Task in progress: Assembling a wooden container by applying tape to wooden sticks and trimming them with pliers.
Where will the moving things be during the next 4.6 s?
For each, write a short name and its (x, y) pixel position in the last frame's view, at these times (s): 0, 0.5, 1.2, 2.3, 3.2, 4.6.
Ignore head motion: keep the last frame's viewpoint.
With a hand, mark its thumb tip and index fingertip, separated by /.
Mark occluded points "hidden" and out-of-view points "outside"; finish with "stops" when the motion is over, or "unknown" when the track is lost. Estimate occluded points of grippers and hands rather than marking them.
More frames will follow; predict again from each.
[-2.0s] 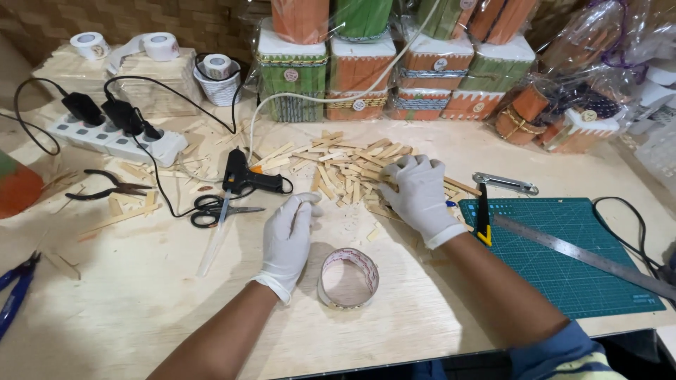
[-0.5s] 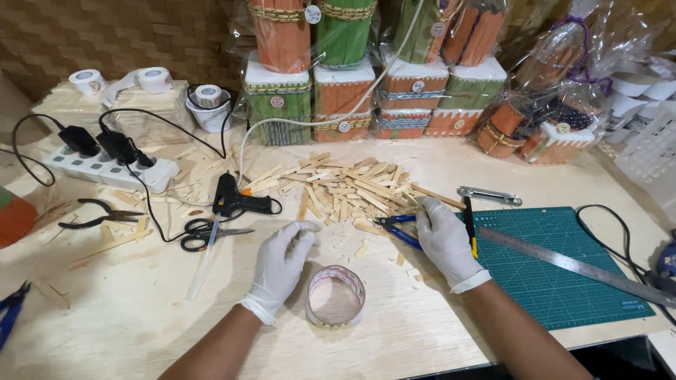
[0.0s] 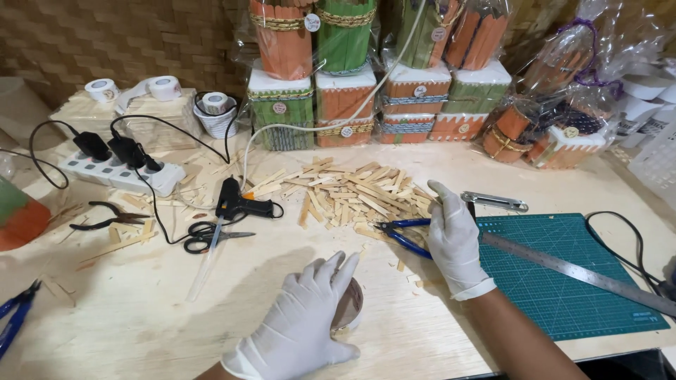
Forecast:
white tape roll partly covered with wooden sticks: (344, 304) (342, 248) (338, 248) (345, 256) (343, 257) (355, 248)
flat wooden craft stick: (431, 197) (412, 214) (369, 249) (377, 255) (376, 252) (397, 230)
left hand: (356, 358)/(356, 254) (350, 267)/(327, 212) (341, 259)/(337, 251) (345, 255)/(340, 253) (351, 258)/(341, 254) (329, 240)/(340, 250)
right hand: (440, 209)/(433, 183) (412, 222)/(412, 210) (382, 258)/(382, 257) (355, 265)/(355, 265) (354, 263)/(359, 274) (363, 248)/(370, 254)

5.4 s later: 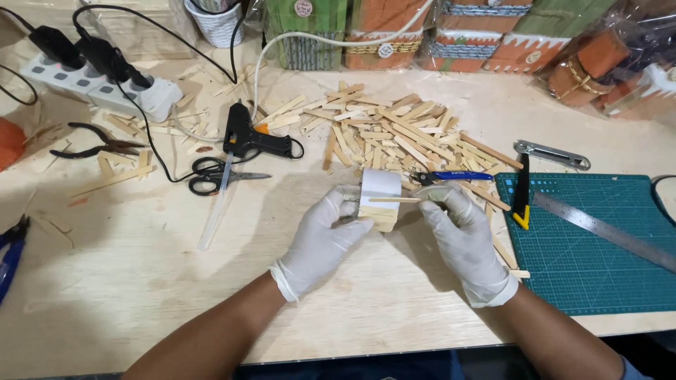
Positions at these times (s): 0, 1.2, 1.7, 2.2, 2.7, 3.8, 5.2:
white tape roll partly covered with wooden sticks: (379, 198) (380, 201) (378, 202) (352, 179) (347, 182) (347, 189) (354, 199)
blue-handled cutting pliers: (443, 177) (443, 177) (443, 177) (443, 177) (442, 184) (399, 236) (402, 249)
flat wooden craft stick: (399, 199) (390, 211) (391, 212) (383, 192) (378, 188) (381, 201) (388, 218)
left hand: (378, 225)/(379, 194) (373, 227)/(386, 196) (379, 215)/(383, 200) (351, 197)/(348, 177) (343, 196)/(340, 178) (346, 209)/(355, 198) (352, 224)/(361, 204)
right hand: (419, 200)/(413, 194) (409, 213)/(413, 206) (407, 210)/(412, 205) (495, 172)/(496, 158) (450, 214)/(466, 168) (408, 254)/(400, 242) (392, 259)/(394, 260)

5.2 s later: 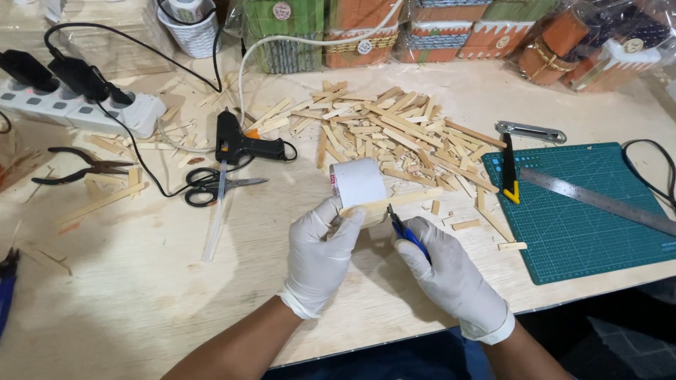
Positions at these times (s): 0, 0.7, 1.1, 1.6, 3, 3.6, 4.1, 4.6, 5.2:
blue-handled cutting pliers: (407, 233) (406, 231) (408, 230) (410, 229) (498, 187) (451, 150) (450, 158) (450, 161) (449, 165)
flat wooden craft stick: (393, 202) (393, 199) (395, 197) (397, 198) (399, 201) (384, 186) (381, 191) stops
left hand: (360, 211)/(365, 191) (363, 212)/(363, 189) (378, 218)/(376, 193) (360, 202)/(364, 183) (383, 203)/(367, 178) (352, 179)/(361, 164) (352, 172)/(363, 169) (352, 191)/(360, 181) (349, 195)/(358, 179)
right hand: (400, 242)/(401, 244) (402, 240)/(390, 234) (405, 241)/(399, 230) (406, 241)/(404, 227) (443, 201)/(449, 195) (414, 172)/(417, 169) (412, 178)/(416, 174) (412, 182)/(415, 180) (412, 184)/(416, 183)

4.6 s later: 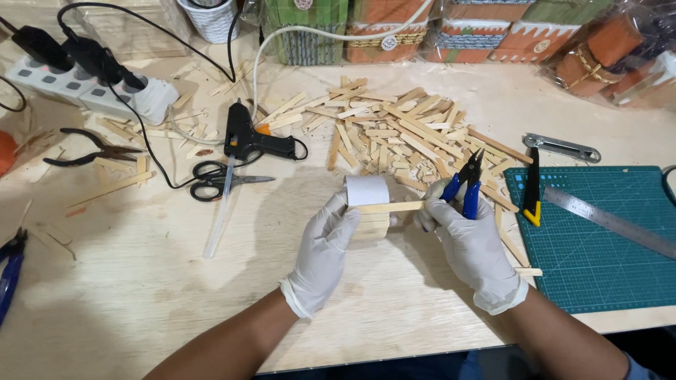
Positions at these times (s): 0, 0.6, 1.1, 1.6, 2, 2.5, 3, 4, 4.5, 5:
white tape roll partly covered with wooden sticks: (368, 205) (368, 205) (368, 207) (367, 207) (367, 207) (368, 207) (367, 204) (333, 183) (344, 191) (345, 191)
blue-handled cutting pliers: (467, 182) (466, 186) (467, 189) (466, 191) (465, 191) (466, 192) (464, 193) (399, 220) (391, 225) (398, 232)
flat wooden craft stick: (391, 207) (390, 210) (391, 213) (391, 213) (391, 214) (389, 214) (389, 212) (368, 185) (382, 198) (385, 203)
left hand: (357, 204)/(367, 194) (355, 207)/(366, 191) (348, 206)/(364, 195) (345, 201)/(360, 199) (351, 203)/(364, 199) (356, 197)/(374, 188) (361, 213)/(364, 188) (331, 203)/(330, 178) (346, 214)/(344, 187) (350, 217)/(349, 195)
right hand: (424, 198)/(427, 197) (423, 201)/(427, 201) (420, 208)/(426, 205) (422, 209)/(424, 206) (420, 208)/(423, 204) (422, 210)/(425, 203) (421, 211)/(426, 204) (401, 231)/(388, 233) (391, 236)/(398, 250) (388, 237)/(397, 238)

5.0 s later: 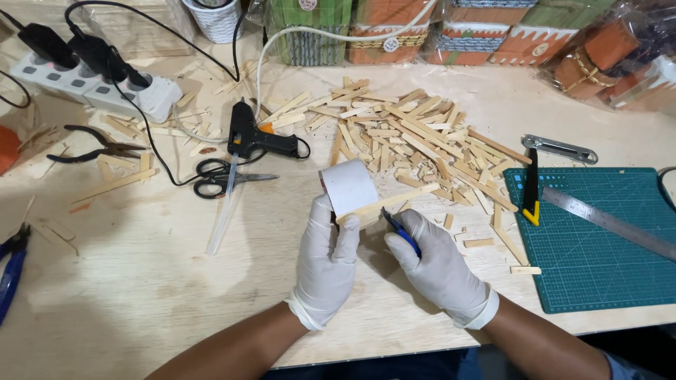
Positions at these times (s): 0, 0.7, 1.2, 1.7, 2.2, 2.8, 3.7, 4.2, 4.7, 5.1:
white tape roll partly covered with wooden sticks: (350, 190) (351, 191) (354, 193) (353, 198) (344, 187) (346, 183) (344, 196) (330, 190) stops
blue-handled cutting pliers: (400, 231) (399, 233) (404, 237) (407, 240) (398, 229) (454, 183) (465, 179) (458, 217) (473, 234) (449, 248)
flat wooden craft stick: (389, 202) (390, 205) (395, 209) (397, 213) (385, 202) (383, 202) (393, 208) (399, 211) (422, 246) (408, 203)
left hand: (355, 215)/(354, 194) (356, 218)/(355, 194) (360, 223)/(361, 204) (364, 232)/(358, 202) (349, 218)/(346, 192) (349, 207)/(348, 189) (378, 230)/(376, 219) (377, 213)/(356, 185) (397, 245)/(400, 258) (379, 231)/(392, 226)
right hand: (390, 236)/(399, 238) (393, 241)/(392, 235) (388, 240)/(400, 239) (389, 241)/(398, 239) (383, 237)/(393, 227) (428, 197)/(425, 193) (432, 192)/(438, 188) (426, 218)/(426, 206) (453, 232)/(467, 204) (444, 258)/(455, 265)

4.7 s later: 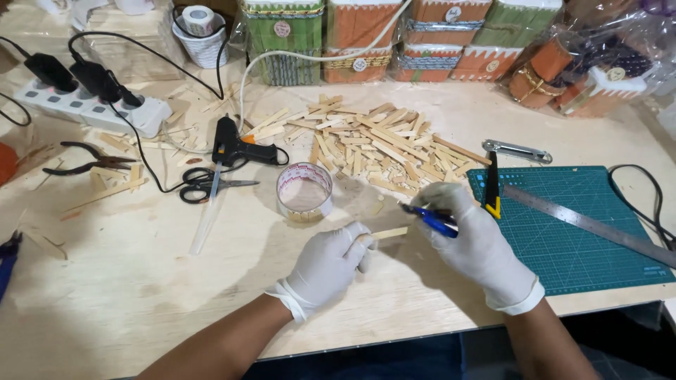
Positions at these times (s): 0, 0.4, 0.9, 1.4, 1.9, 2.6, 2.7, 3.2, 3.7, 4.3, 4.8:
blue-handled cutting pliers: (431, 218) (414, 236) (394, 230) (396, 233) (395, 232) (397, 237) (397, 236) (397, 238) (394, 235) (419, 222) (426, 218)
flat wooden craft stick: (388, 233) (373, 195) (370, 195) (372, 197) (374, 199) (376, 205) (377, 206) (381, 210) (379, 208) (370, 194) (380, 217)
left hand: (366, 234)/(370, 247) (348, 221)/(361, 217) (346, 222)/(355, 225) (348, 222)/(359, 226) (350, 226)/(362, 220) (350, 231)/(364, 221) (352, 234)/(367, 222) (354, 236)/(370, 223) (349, 226)/(362, 221) (341, 215)/(353, 220) (351, 230)/(352, 240)
right hand: (414, 218)/(424, 192) (410, 245)/(421, 252) (387, 235)/(388, 222) (388, 235)/(378, 219) (387, 235)/(377, 221) (387, 239)/(376, 223) (386, 238)/(376, 229) (374, 242)/(394, 245) (376, 238)/(386, 229) (401, 216)/(419, 200) (405, 206)/(408, 194)

